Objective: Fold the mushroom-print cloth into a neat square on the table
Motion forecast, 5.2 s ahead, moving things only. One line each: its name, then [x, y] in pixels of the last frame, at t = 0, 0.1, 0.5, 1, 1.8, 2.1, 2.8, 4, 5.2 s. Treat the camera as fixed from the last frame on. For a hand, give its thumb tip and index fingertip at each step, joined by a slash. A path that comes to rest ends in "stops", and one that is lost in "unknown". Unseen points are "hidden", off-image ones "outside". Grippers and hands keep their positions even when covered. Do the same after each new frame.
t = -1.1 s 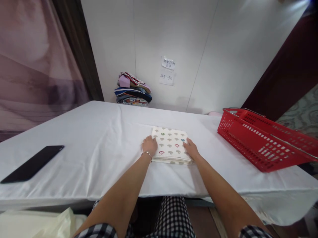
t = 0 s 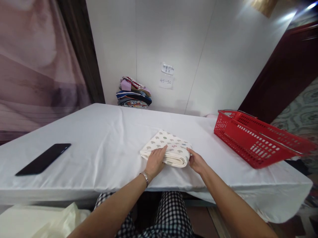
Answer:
folded mushroom-print cloth: [168, 147] [168, 147] [178, 138] [162, 144] [157, 142] stops
left hand: [162, 159]/[168, 146] [161, 157]/[167, 146] [170, 137]/[171, 131] [153, 133]/[151, 137] [146, 144]/[139, 142] [141, 147]/[135, 144] [137, 152]/[138, 148] [151, 155]/[152, 152] [154, 152]/[155, 154]
right hand: [186, 149]/[184, 147] [188, 150]/[185, 150] [187, 155]/[190, 148] [180, 143]/[182, 139] [172, 147]/[176, 141] [174, 150]/[175, 143] [169, 158]/[165, 153] [168, 155]/[166, 155] [167, 154]/[164, 154]

